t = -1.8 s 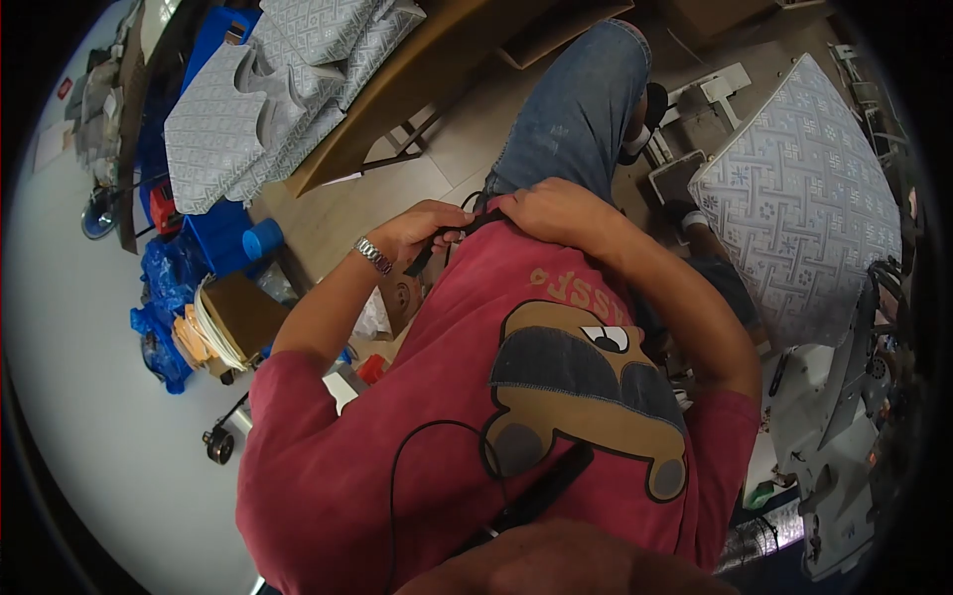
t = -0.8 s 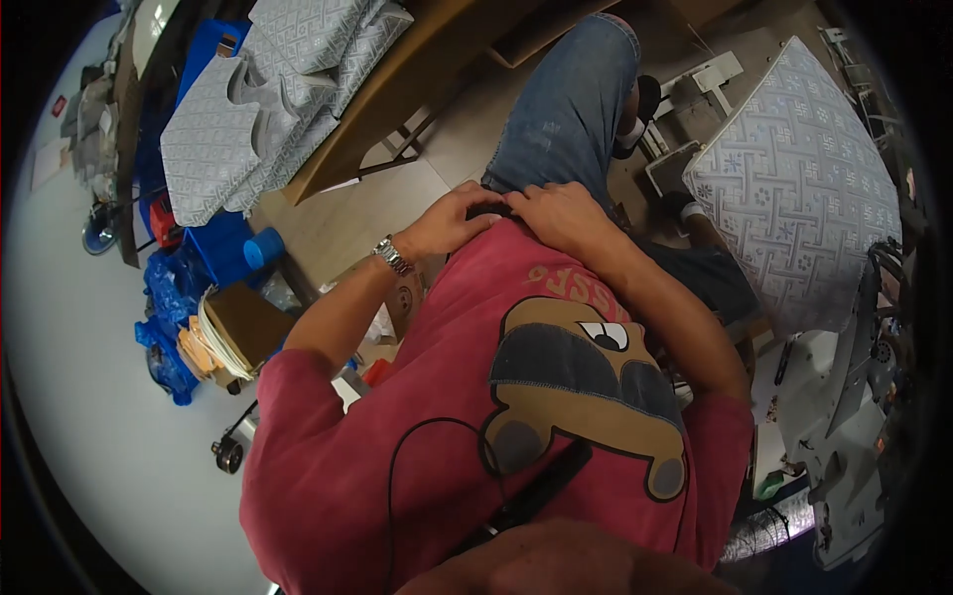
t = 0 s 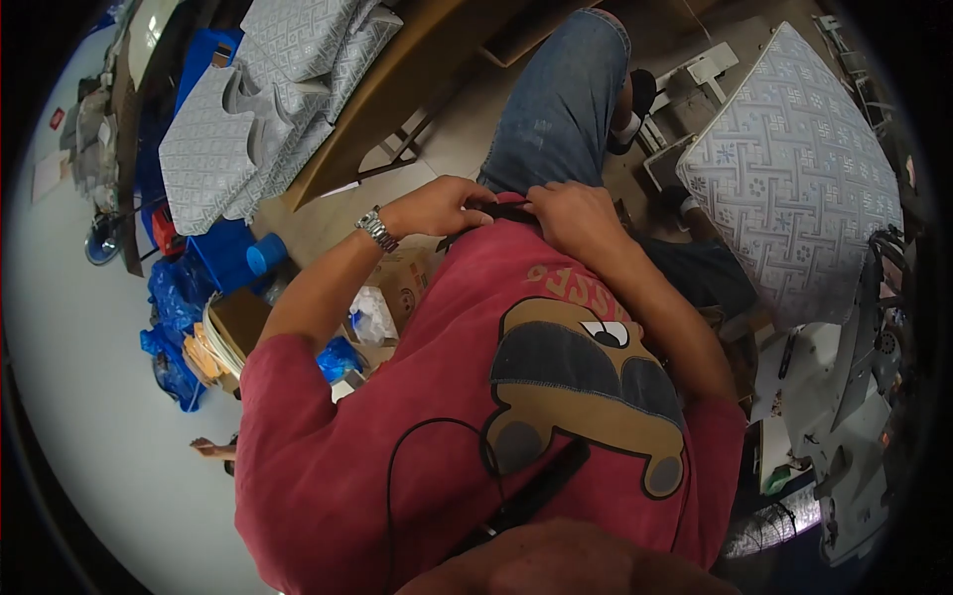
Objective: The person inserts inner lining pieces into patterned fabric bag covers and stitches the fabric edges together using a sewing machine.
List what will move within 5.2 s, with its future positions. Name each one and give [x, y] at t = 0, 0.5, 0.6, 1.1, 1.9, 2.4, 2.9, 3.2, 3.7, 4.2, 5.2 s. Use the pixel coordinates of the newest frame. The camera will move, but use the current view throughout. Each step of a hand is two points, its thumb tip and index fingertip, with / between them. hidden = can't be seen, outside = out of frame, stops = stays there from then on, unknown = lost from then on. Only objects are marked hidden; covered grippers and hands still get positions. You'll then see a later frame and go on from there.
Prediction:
white patterned fabric bag cover: [789, 176] [789, 176] [789, 176] [789, 176] [789, 176] [789, 176] [789, 176] [804, 195] [787, 209] [789, 201] [821, 104]
left hand: [487, 223]/[494, 202] [528, 217]/[543, 210] [545, 216]/[557, 213] [544, 215]/[545, 211] [552, 240]/[556, 236] [509, 220]/[519, 214] [677, 120]/[679, 109] [759, 95]/[756, 120] [774, 117]/[764, 119] [790, 109]/[780, 112] unknown
right hand: [536, 206]/[540, 199] [592, 239]/[591, 229] [585, 240]/[587, 230] [578, 227]/[586, 225] [579, 222]/[584, 211] [610, 243]/[606, 237] [746, 321]/[742, 306] [853, 348]/[844, 319] [845, 323]/[831, 307] [847, 317]/[832, 304] [865, 239]/[836, 239]

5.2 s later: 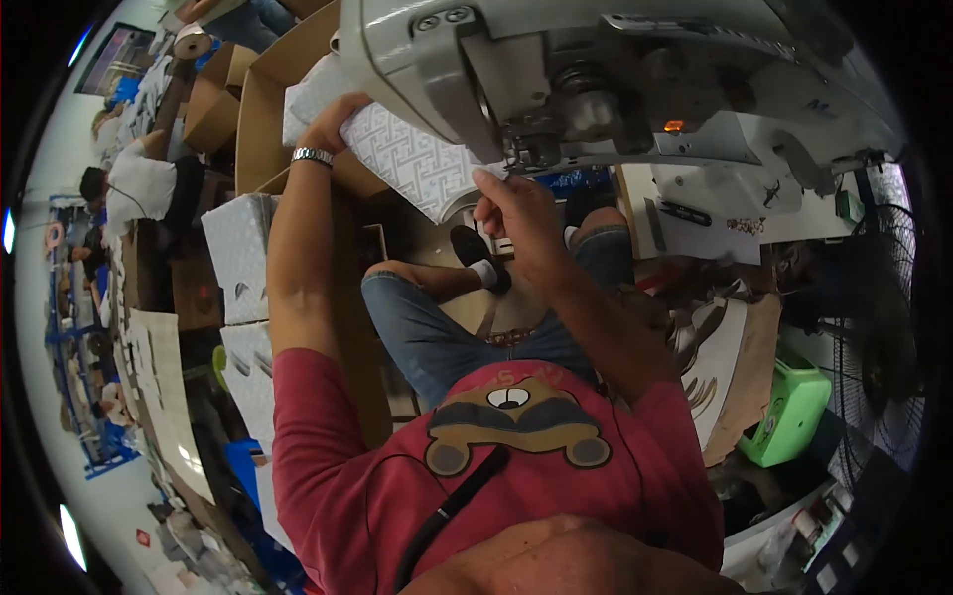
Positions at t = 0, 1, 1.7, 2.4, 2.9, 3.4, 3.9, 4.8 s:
white patterned fabric bag cover: [417, 156] [392, 191] [410, 210] [448, 207] [465, 225] [452, 242] [439, 231] [407, 239]
left hand: [369, 113]/[386, 104] [323, 233]/[323, 217] [348, 280]/[351, 260] [369, 177]/[379, 172] [494, 180]/[474, 157] [455, 169]/[449, 159] [345, 222]/[340, 188] [356, 143]/[381, 156]
right hand: [476, 172]/[480, 208] [485, 208]/[489, 206] [513, 180]/[506, 181] [514, 193]/[522, 190] [508, 202]/[514, 207] [503, 156]/[500, 187] [533, 210]/[532, 219] [509, 185]/[511, 211]

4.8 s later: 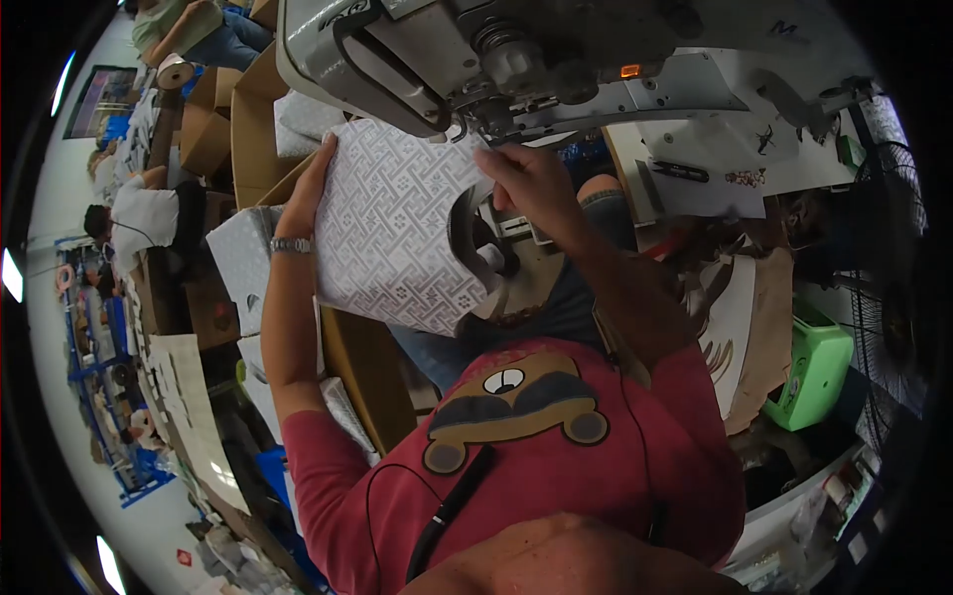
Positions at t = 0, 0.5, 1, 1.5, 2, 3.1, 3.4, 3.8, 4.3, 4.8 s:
white patterned fabric bag cover: [395, 226] [381, 209] [384, 207] [423, 240] [454, 244] [438, 208] [402, 167] [387, 136] stops
left hand: [333, 141]/[362, 150] [335, 118]/[357, 129] [312, 151]/[340, 155] [350, 274]/[346, 261] [387, 293]/[378, 282] [362, 250]/[369, 221] [325, 165]/[345, 145] [330, 114]/[355, 111] [329, 115]/[352, 109] [331, 117]/[358, 115]
right hand: [479, 156]/[488, 183] [450, 166]/[462, 205] [433, 148]/[441, 175] [457, 165]/[471, 162] [482, 178]/[489, 174] [485, 138]/[501, 149] [483, 139]/[492, 153] [459, 161]/[460, 182] [465, 162]/[468, 178] [466, 164]/[473, 184]

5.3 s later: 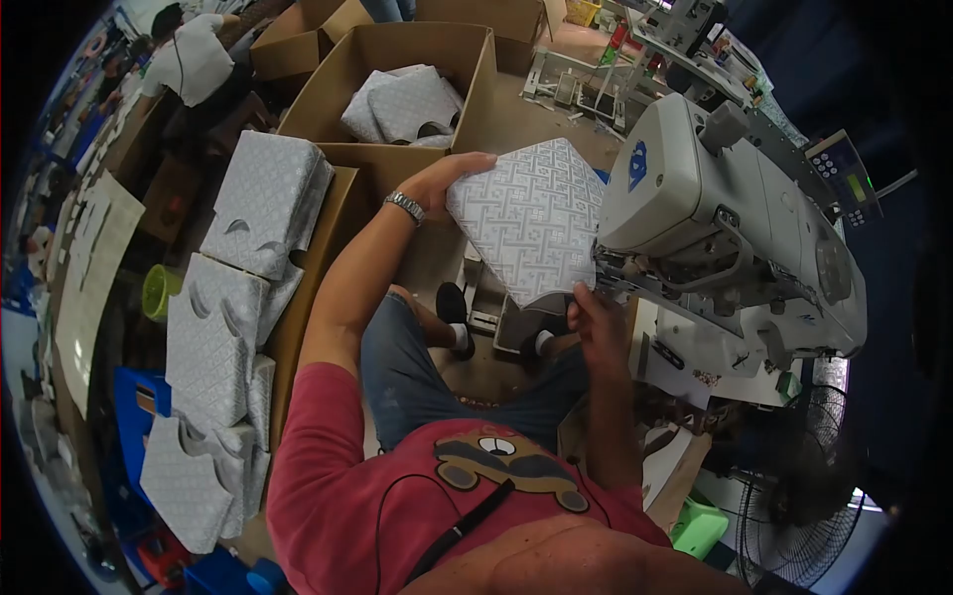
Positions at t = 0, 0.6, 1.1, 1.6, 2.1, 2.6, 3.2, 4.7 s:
white patterned fabric bag cover: [529, 220] [535, 222] [503, 209] [473, 207] [475, 196] [444, 269] [445, 224] [480, 309]
left hand: [492, 158]/[503, 167] [493, 159]/[504, 168] [506, 159]/[515, 161] [517, 147]/[521, 149] [483, 155]/[490, 161] [424, 316]/[403, 298] [433, 257]/[420, 239] [516, 301]/[505, 274]
right hand: [581, 285]/[573, 299] [585, 285]/[574, 299] [570, 283]/[558, 297] [573, 275]/[556, 292] [576, 262]/[559, 281] [583, 297]/[576, 290] [589, 282]/[576, 272] [563, 302]/[567, 299]

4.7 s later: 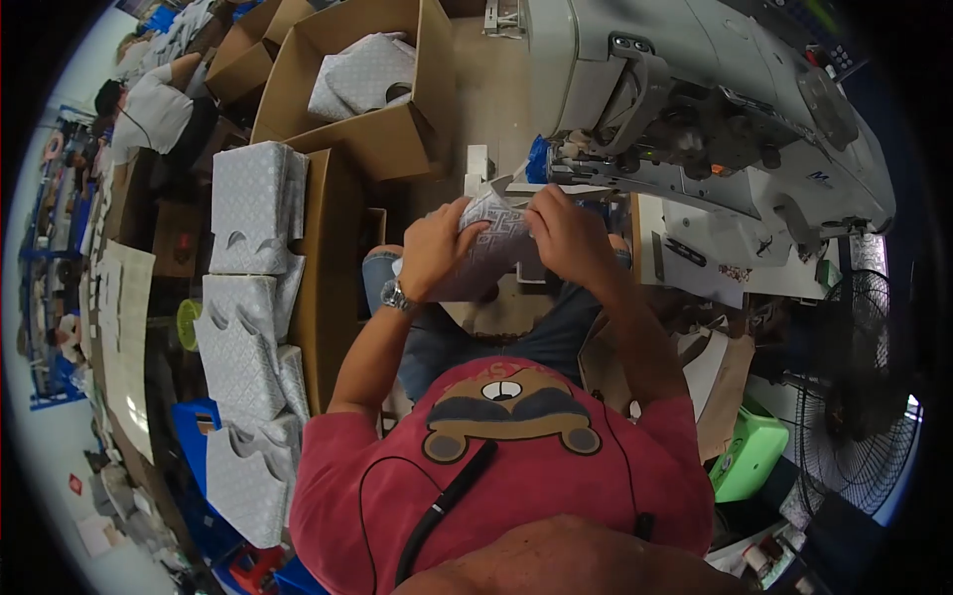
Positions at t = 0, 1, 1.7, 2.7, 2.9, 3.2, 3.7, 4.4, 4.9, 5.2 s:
white patterned fabric bag cover: [484, 245] [390, 43] [380, 28] [380, 28] [380, 28] [380, 28] [380, 28] hidden hidden hidden
white patterned fabric bag cover: [249, 205] [249, 205] [308, 153] [521, 289] [511, 294] [490, 295] [469, 283] [390, 234] [351, 277] [384, 283]
tan inner lining with white trim: hidden hidden hidden [628, 369] [623, 362] [632, 315] [534, 327] [509, 244] [434, 181] [326, 124]
left hand: [487, 225]/[470, 200] [320, 150]/[317, 150] [285, 195]/[289, 175] [494, 246]/[476, 258] [492, 245]/[473, 255] [483, 236]/[466, 245] [453, 239]/[437, 252] [353, 252]/[331, 252] [311, 301]/[300, 298] [338, 333]/[346, 320]
right hand: [530, 213]/[534, 208] [559, 201]/[543, 209] [498, 239]/[501, 222] [641, 344]/[652, 340] [593, 385]/[605, 382] [612, 336]/[614, 337] [563, 328]/[567, 316] [552, 288]/[569, 273] [473, 212]/[521, 202] [340, 178]/[367, 128]

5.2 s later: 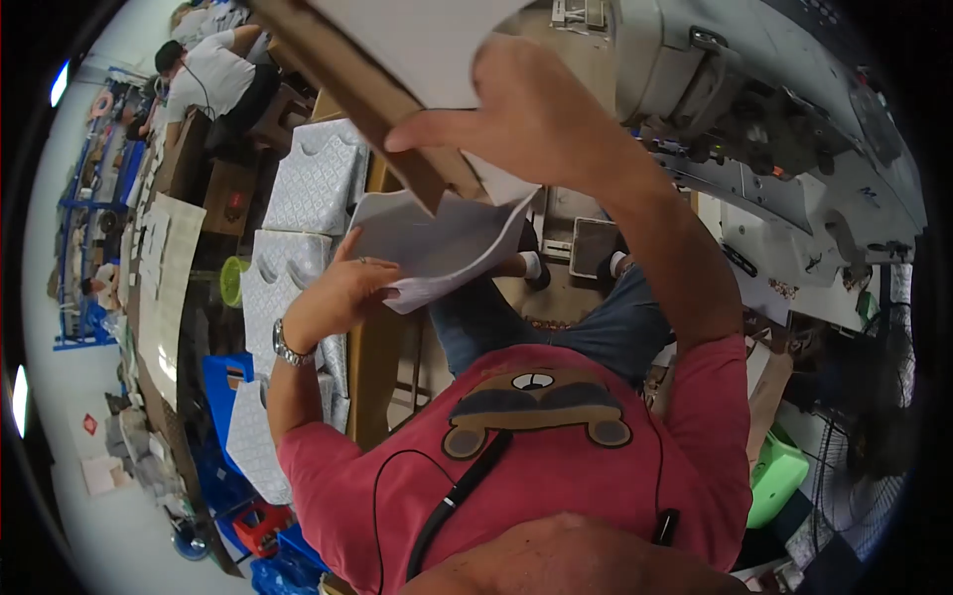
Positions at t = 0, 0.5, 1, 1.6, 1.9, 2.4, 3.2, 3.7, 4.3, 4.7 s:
white patterned fabric bag cover: [439, 250] [454, 273] [470, 296] [479, 285] [497, 278] [486, 266] [493, 263] [474, 270] [529, 265] [541, 272]
tan inner lining with white trim: [402, 74] [412, 280] [437, 258] [459, 262] [480, 268] [470, 259] [486, 261] [454, 261] [532, 221] [552, 219]
left hand: [387, 294]/[397, 282] [382, 328]/[388, 291] [409, 325]/[429, 304] [411, 314]/[416, 302] [433, 310]/[424, 303] [422, 304]/[416, 288] [405, 295]/[411, 282] [416, 288]/[424, 275] [511, 254]/[532, 226] [538, 257]/[533, 233]
right hand: [413, 127]/[441, 85] [488, 295]/[460, 286] [503, 274]/[490, 275] [516, 269]/[506, 270] [524, 275]/[522, 273] [532, 254]/[507, 263] [491, 248]/[487, 240] [469, 265]/[464, 247] [548, 243]/[551, 227] [567, 258]/[574, 246]

